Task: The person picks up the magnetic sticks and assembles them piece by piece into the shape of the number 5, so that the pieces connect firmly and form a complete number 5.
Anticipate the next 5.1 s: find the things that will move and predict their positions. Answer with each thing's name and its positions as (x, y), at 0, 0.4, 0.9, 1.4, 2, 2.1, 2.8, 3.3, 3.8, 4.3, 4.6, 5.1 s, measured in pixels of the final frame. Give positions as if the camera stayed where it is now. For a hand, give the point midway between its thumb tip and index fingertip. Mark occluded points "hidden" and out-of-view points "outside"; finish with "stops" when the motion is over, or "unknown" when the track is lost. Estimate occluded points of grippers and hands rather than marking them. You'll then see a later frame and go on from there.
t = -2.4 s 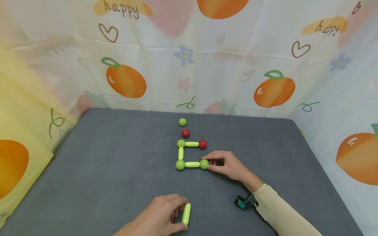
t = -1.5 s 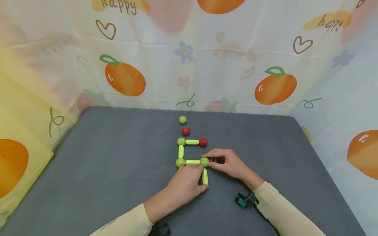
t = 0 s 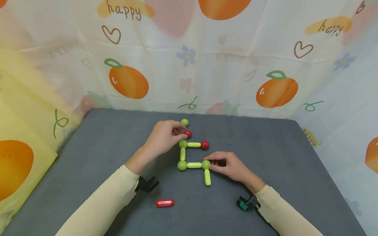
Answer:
red magnetic ball: (188, 134) (188, 134) (188, 135) (187, 136) (194, 163) (197, 172) (208, 195) (208, 191) stops
left hand: (185, 135) (185, 131) (186, 135) (186, 137) (193, 166) (195, 173) (205, 197) (205, 193) (207, 192) (191, 189) (173, 191) (163, 205)
right hand: (203, 163) (202, 163) (203, 163) (203, 163) (203, 163) (203, 162) (203, 163) (203, 162) (203, 162) (204, 161) (208, 156) (211, 172)

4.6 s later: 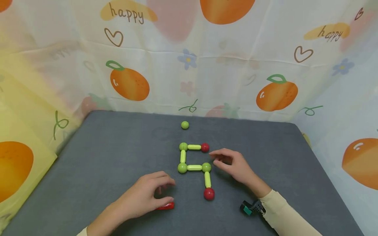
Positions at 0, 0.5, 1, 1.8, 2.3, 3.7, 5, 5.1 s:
red magnetic stick: (166, 206) (165, 205) (172, 195) (191, 191) (196, 192) stops
green magnetic ball: (185, 125) (185, 125) (185, 125) (185, 125) (185, 125) (185, 124) (178, 156) (174, 163)
left hand: (172, 194) (162, 207) (168, 199) (187, 194) (192, 195) (182, 126) (178, 157) (175, 165)
right hand: (209, 159) (211, 174) (205, 187) (204, 193) stops

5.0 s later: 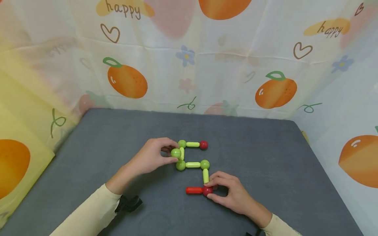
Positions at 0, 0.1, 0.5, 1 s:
green magnetic ball: (176, 153) (172, 160) (176, 183) (180, 190)
left hand: (176, 155) (173, 163) (175, 186) (179, 193)

